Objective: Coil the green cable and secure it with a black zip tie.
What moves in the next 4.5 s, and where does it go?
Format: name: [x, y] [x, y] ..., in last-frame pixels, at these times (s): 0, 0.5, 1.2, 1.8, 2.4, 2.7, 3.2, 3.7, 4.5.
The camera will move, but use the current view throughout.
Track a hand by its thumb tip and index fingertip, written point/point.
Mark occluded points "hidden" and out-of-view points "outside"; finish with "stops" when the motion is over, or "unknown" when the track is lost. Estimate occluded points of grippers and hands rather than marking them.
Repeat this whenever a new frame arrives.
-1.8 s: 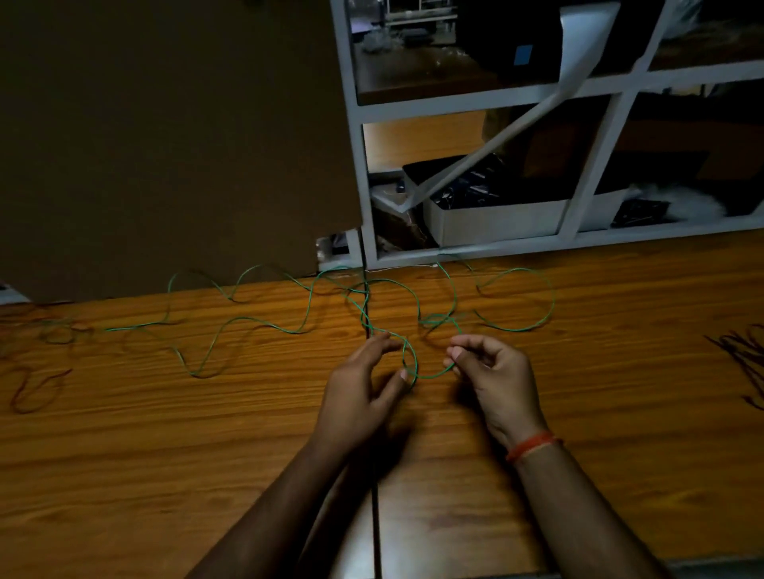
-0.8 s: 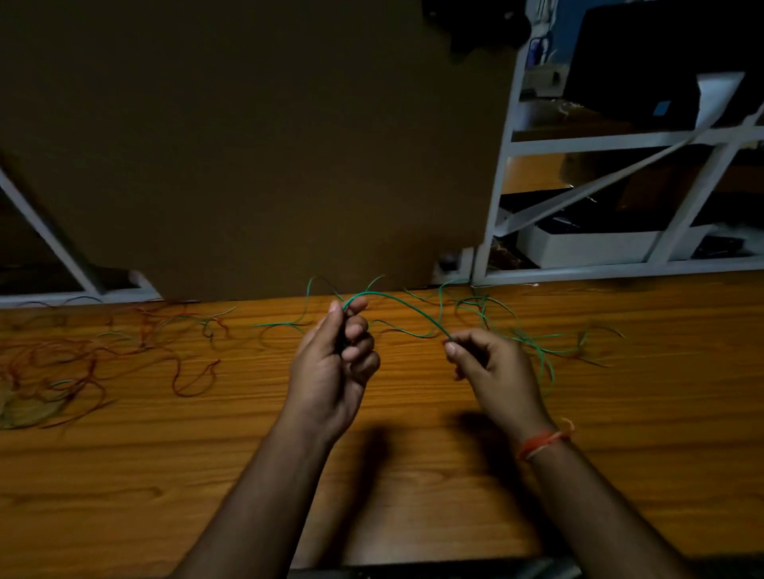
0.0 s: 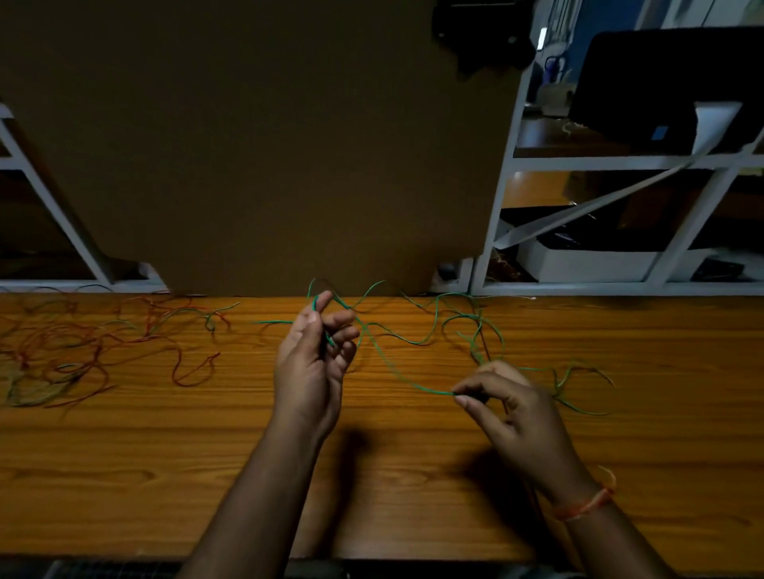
green cable: [388, 352] [424, 374] [417, 352] [364, 342] [375, 416] [433, 507] outside outside [411, 511]
left hand: [317, 310]/[332, 293] [414, 351]/[420, 349] [371, 353]/[380, 370] [311, 338]/[320, 348] [316, 381]/[325, 394] [363, 460]/[381, 481] outside outside [347, 498]/[356, 541]
right hand: [459, 396]/[454, 394] [454, 370]/[451, 360] [440, 384]/[442, 407] [411, 332]/[432, 302] [377, 505]/[368, 483] outside outside [496, 576]/outside [469, 569]/[467, 568]

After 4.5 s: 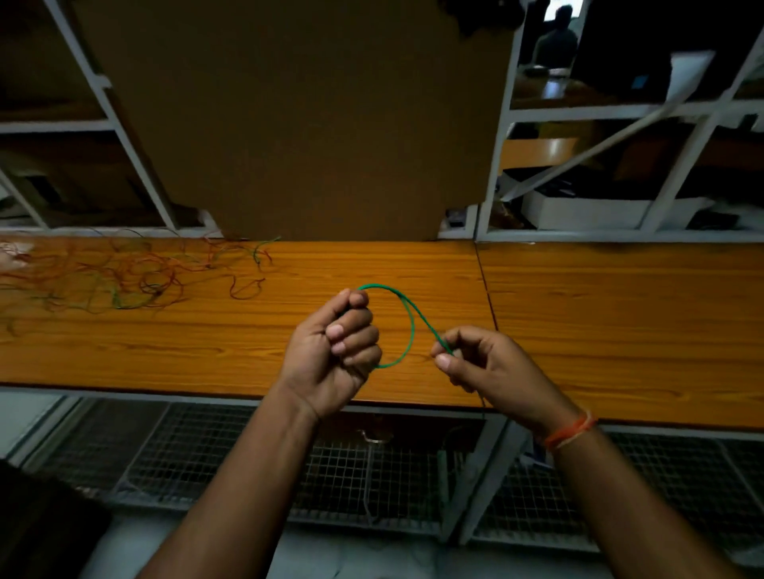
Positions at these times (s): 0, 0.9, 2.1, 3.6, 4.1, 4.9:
green cable: [400, 320] [371, 339] [362, 338] [326, 317] [326, 317] [348, 334]
left hand: [358, 292]/[362, 303] [362, 288]/[379, 282] [344, 311]/[352, 320] [291, 294]/[293, 294] [317, 300]/[339, 305] [335, 322]/[343, 347]
right hand: [437, 357]/[435, 355] [403, 357]/[400, 353] [378, 307]/[379, 304] [407, 386]/[411, 391] [363, 399]/[369, 394] [391, 335]/[372, 321]

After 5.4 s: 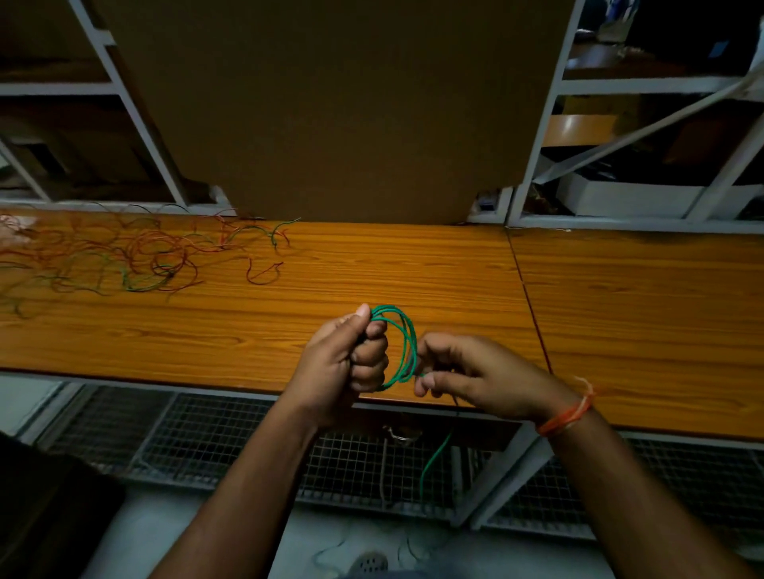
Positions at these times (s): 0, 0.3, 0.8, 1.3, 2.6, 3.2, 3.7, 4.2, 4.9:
green cable: [396, 344] [387, 341] [384, 339] [371, 321] [320, 322] [393, 311] [343, 264] [374, 304] [412, 375]
left hand: [370, 304]/[375, 333] [355, 301]/[363, 322] [348, 302]/[354, 314] [331, 291]/[356, 282] [307, 296]/[325, 283] [374, 271]/[403, 283] [306, 231]/[329, 232] [346, 281]/[361, 302] [397, 324]/[422, 317]
right hand: [424, 376]/[412, 373] [404, 388]/[428, 375] [433, 363]/[424, 366] [434, 407]/[431, 408] [447, 346]/[446, 325] [386, 361]/[386, 329] [398, 379]/[394, 384] [455, 379]/[448, 380] [513, 410]/[513, 421]

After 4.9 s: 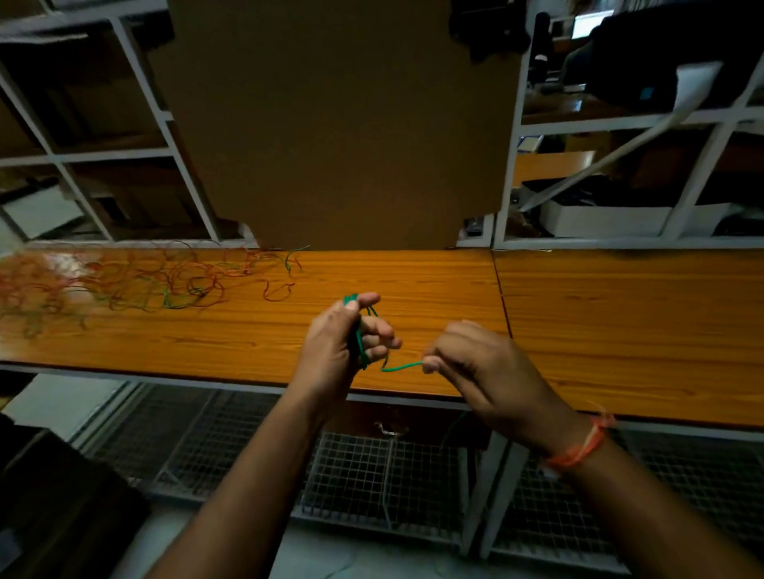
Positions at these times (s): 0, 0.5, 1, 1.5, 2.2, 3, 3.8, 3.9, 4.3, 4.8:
green cable: [362, 334] [399, 341] [416, 348] [413, 359] [344, 325] [320, 315] [336, 328] [339, 317] [383, 316] [344, 300]
left hand: [354, 301]/[376, 298] [384, 306]/[410, 332] [392, 311]/[396, 335] [388, 320]/[396, 339] [306, 301]/[315, 306] [285, 298]/[271, 307] [333, 316]/[335, 334] [332, 306]/[334, 326] [353, 286]/[356, 309] [313, 267]/[323, 288]
right hand: [427, 351]/[433, 365] [416, 301]/[413, 308] [426, 306]/[425, 338] [422, 305]/[429, 338] [467, 391]/[466, 391] [427, 401]/[437, 396] [394, 307]/[387, 327] [393, 293]/[388, 314] [420, 296]/[420, 310] [466, 342]/[470, 359]

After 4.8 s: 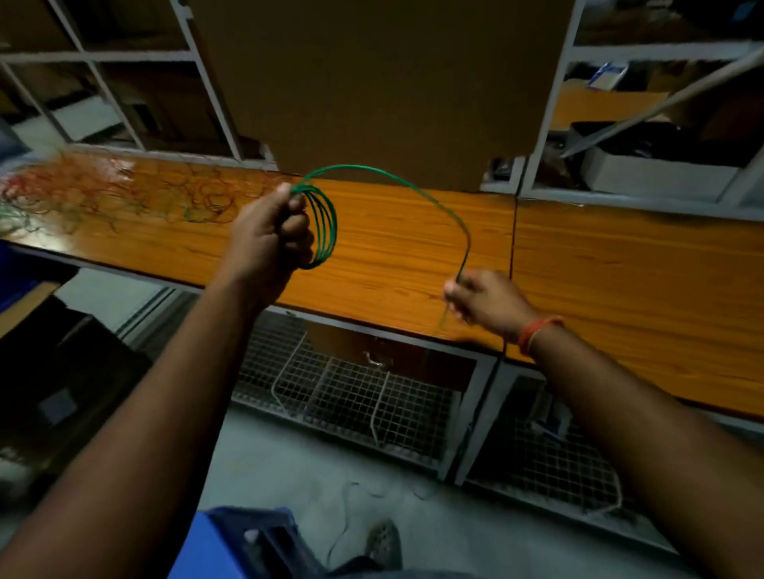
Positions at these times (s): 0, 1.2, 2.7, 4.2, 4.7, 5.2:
green cable: [320, 224] [385, 270] [386, 281] [403, 244] [430, 262] [452, 281]
left hand: [287, 186]/[293, 208] [351, 222]/[356, 245] [372, 248]/[378, 282] [373, 224]/[371, 227] [428, 243]/[436, 268] [425, 244]/[426, 263]
right hand: [447, 285]/[447, 303] [449, 279]/[446, 223] [416, 237]/[414, 230] [520, 305]/[525, 303] [443, 253]/[440, 254] [457, 246]/[442, 250]

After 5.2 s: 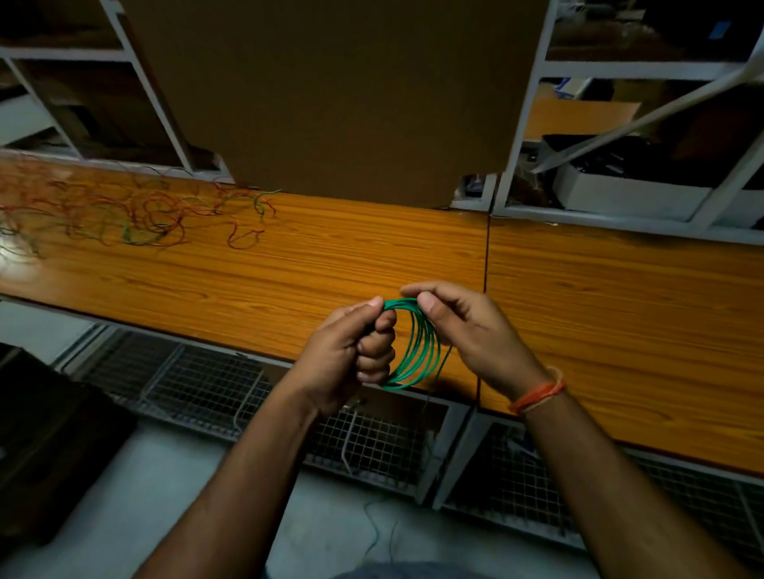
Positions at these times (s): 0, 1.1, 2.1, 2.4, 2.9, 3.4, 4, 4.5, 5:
green cable: [414, 343] [334, 303] [406, 327] [407, 328] [325, 293] [375, 315] [419, 343] [406, 344] [315, 313]
left hand: [382, 299]/[383, 325] [291, 272]/[305, 284] [368, 286]/[374, 315] [379, 290]/[382, 310] [285, 271]/[283, 280] [361, 285]/[378, 313] [389, 295]/[398, 326] [365, 296]/[372, 320] [267, 280]/[279, 292]
right hand: [420, 300]/[404, 301] [422, 396]/[421, 405] [414, 286]/[398, 310] [426, 284]/[416, 318] [469, 372]/[470, 371] [390, 332]/[390, 324] [421, 276]/[410, 327] [434, 319]/[422, 359] [463, 404]/[462, 403]

